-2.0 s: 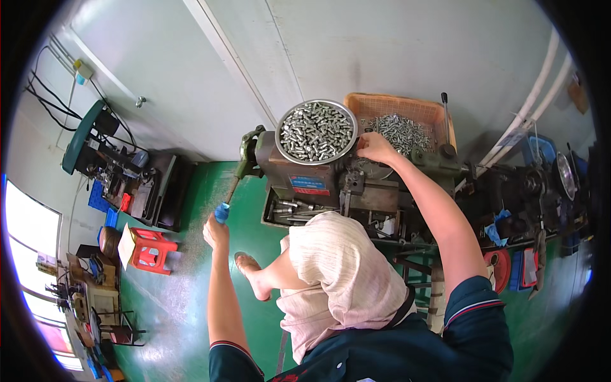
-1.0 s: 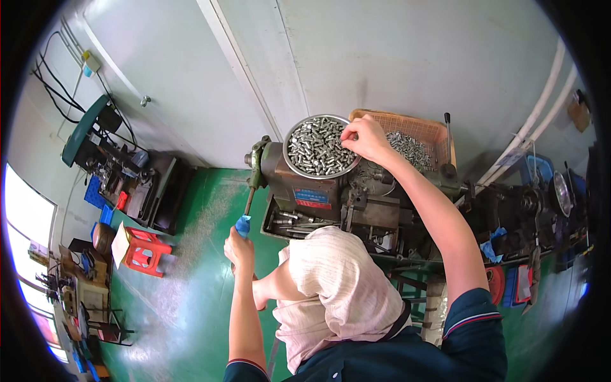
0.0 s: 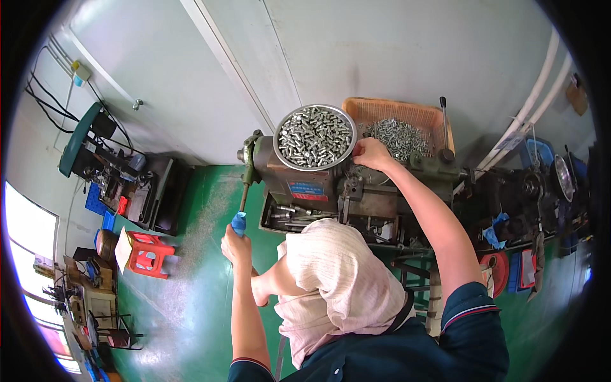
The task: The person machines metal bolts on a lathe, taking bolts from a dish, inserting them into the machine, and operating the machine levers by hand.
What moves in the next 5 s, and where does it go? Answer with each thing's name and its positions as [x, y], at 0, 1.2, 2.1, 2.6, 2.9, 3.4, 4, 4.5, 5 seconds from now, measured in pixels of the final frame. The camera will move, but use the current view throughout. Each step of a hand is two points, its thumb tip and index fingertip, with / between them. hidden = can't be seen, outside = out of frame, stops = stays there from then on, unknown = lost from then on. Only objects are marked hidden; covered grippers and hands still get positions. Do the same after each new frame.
lathe lever with blue-wrapped handle: [243, 201] [229, 198] [230, 198] [229, 199] [229, 197] [235, 200] [244, 200] stops
steel lathe lever with black knob: [445, 121] [453, 125] [469, 169] [469, 167] [445, 124] stops
small metal bolt: hidden hidden hidden hidden hidden hidden hidden [319, 141] [360, 147]
left hand: [240, 235]/[234, 229] [217, 228]/[217, 222] [217, 228]/[216, 219] [216, 229]/[214, 220] [216, 228]/[213, 218] [225, 233]/[221, 225] [240, 235]/[232, 225] stops
right hand: [356, 160]/[357, 156] [446, 124]/[451, 123] [479, 171]/[493, 179] [479, 171]/[492, 173] [413, 135]/[418, 126] [354, 162]/[355, 157] [365, 121]/[368, 119] [322, 144]/[324, 137] [360, 151]/[359, 144]

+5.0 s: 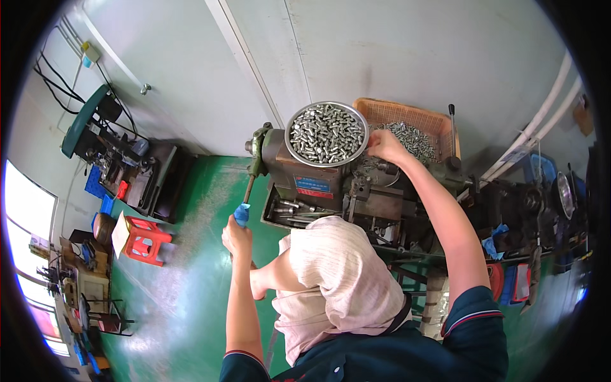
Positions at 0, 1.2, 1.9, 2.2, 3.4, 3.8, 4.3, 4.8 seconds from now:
lathe lever with blue-wrapped handle: [247, 193] [231, 190] [232, 189] [233, 189] [233, 191] [248, 193] stops
steel lathe lever with black knob: [453, 129] [453, 129] [478, 176] [478, 177] [452, 128] stops
small metal bolt: hidden hidden hidden hidden hidden hidden [335, 137] [373, 135]
left hand: [239, 227]/[235, 219] [218, 219]/[218, 213] [218, 219]/[217, 212] [219, 219]/[218, 210] [221, 223]/[219, 215] [239, 229]/[234, 221] stops
right hand: [368, 151]/[368, 145] [424, 128]/[426, 129] [486, 179]/[498, 191] [485, 181]/[497, 191] [361, 160]/[360, 156] [364, 161]/[365, 157] [336, 139]/[338, 138] [374, 140]/[375, 135]

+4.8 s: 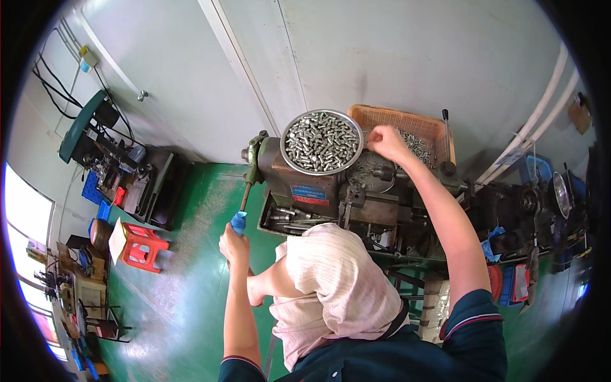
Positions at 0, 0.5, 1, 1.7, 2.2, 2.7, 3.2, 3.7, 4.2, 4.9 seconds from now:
lathe lever with blue-wrapped handle: [244, 201] [244, 200] [235, 198] [231, 197] [231, 196] [231, 197] [230, 196] [240, 198] stops
steel lathe lever with black knob: [447, 134] [447, 134] [447, 134] [475, 171] [475, 180] [473, 182] [445, 133] stops
left hand: [238, 235]/[233, 227] [237, 235]/[233, 228] [221, 231]/[220, 223] [215, 228]/[214, 221] [216, 227]/[215, 217] [216, 227]/[213, 216] [214, 227]/[213, 218] [229, 233]/[225, 225] [236, 234]/[230, 225] [236, 235]/[231, 226]
right hand: [370, 146]/[371, 142] [359, 170]/[360, 165] [356, 168]/[356, 164] [481, 170]/[490, 171] [483, 183]/[495, 195] [481, 186]/[493, 197] [383, 154]/[384, 146] [357, 169]/[356, 164] [372, 129]/[374, 126] [348, 122]/[352, 123]

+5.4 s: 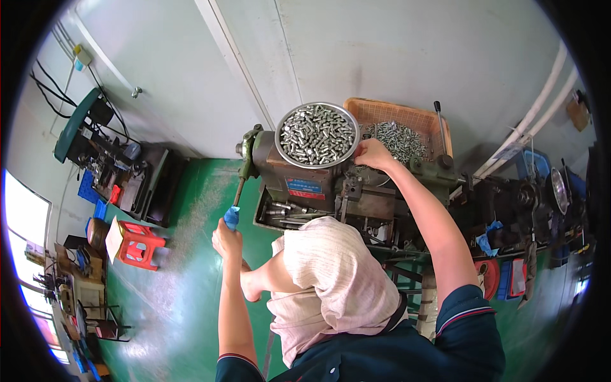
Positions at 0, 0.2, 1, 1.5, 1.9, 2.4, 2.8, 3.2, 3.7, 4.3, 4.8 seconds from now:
lathe lever with blue-wrapped handle: [238, 195] [238, 194] [225, 191] [225, 191] [226, 191] [225, 191] [225, 191] [226, 191] [238, 195] stops
steel lathe lever with black knob: [441, 126] [441, 126] [437, 123] [469, 172] [467, 174] [467, 175] [448, 128] stops
small metal bolt: hidden hidden hidden hidden hidden hidden hidden hidden hidden [315, 124] [365, 131]
left hand: [230, 231]/[226, 223] [231, 231]/[226, 222] [211, 221]/[211, 216] [210, 222]/[210, 215] [212, 222]/[211, 215] [211, 222]/[209, 213] [209, 221]/[209, 213] [212, 224]/[210, 217] [229, 230]/[226, 223] stops
right hand: [357, 161]/[357, 157] [356, 163]/[355, 158] [422, 124]/[426, 124] [477, 175]/[488, 185] [476, 177]/[489, 186] [475, 179]/[488, 188] [409, 142]/[411, 132] [354, 157]/[355, 154] [358, 161]/[358, 157] [318, 124]/[320, 122] [366, 134]/[367, 130]

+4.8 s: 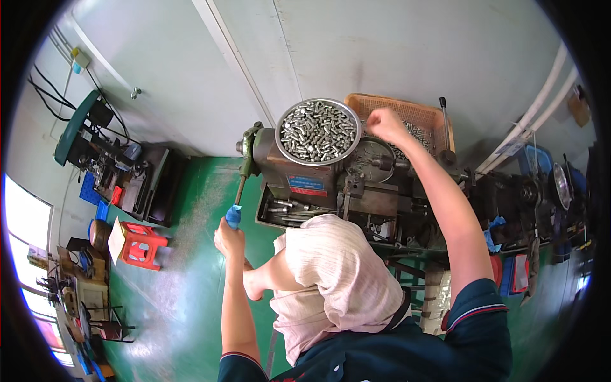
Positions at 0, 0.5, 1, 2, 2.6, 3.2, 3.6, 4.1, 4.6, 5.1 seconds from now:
lathe lever with blue-wrapped handle: [240, 194] [239, 194] [227, 192] [225, 190] [226, 191] [226, 191] [230, 191] [240, 195] stops
steel lathe lever with black knob: [445, 121] [445, 121] [445, 121] [471, 168] [471, 170] [445, 122] stops
small metal bolt: hidden hidden hidden hidden hidden hidden hidden hidden [310, 128] [358, 102]
left hand: [233, 229]/[229, 223] [233, 230]/[229, 225] [213, 223]/[213, 218] [212, 222]/[211, 215] [212, 221]/[211, 211] [211, 222]/[210, 215] [218, 225]/[216, 220] [233, 231]/[228, 221] stops
right hand: [366, 130]/[367, 126] [355, 161]/[355, 156] [356, 153]/[357, 150] [478, 173]/[491, 180] [477, 174]/[490, 181] [393, 142]/[395, 135] [356, 157]/[356, 153] [376, 140]/[377, 138] [312, 130]/[321, 126] [359, 109]/[360, 105]

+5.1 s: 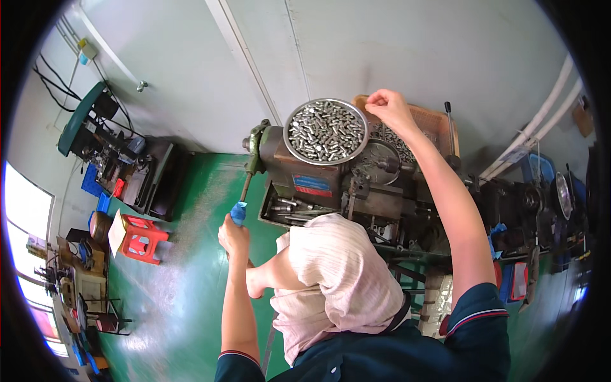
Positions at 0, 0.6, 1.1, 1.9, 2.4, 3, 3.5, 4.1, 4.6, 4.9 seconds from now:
lathe lever with blue-wrapped handle: [245, 190] [241, 190] [222, 188] [226, 186] [227, 188] [227, 188] [227, 186] [244, 190] stops
steel lathe lever with black knob: [450, 127] [450, 127] [450, 127] [478, 173] [477, 175] [478, 169] [451, 126] stops
left hand: [237, 225]/[232, 217] [234, 226]/[230, 218] [210, 217]/[208, 207] [212, 218]/[211, 211] [213, 218]/[212, 210] [212, 218]/[211, 210] [211, 219]/[210, 212] [235, 226]/[233, 220] stops
right hand: [367, 110]/[368, 106] [360, 161]/[359, 157] [355, 156]/[354, 152] [483, 176]/[494, 182] [483, 179]/[495, 189] [483, 170]/[496, 172] [361, 156]/[362, 153] [359, 159]/[359, 156] [350, 122]/[350, 118] [339, 129]/[336, 124]

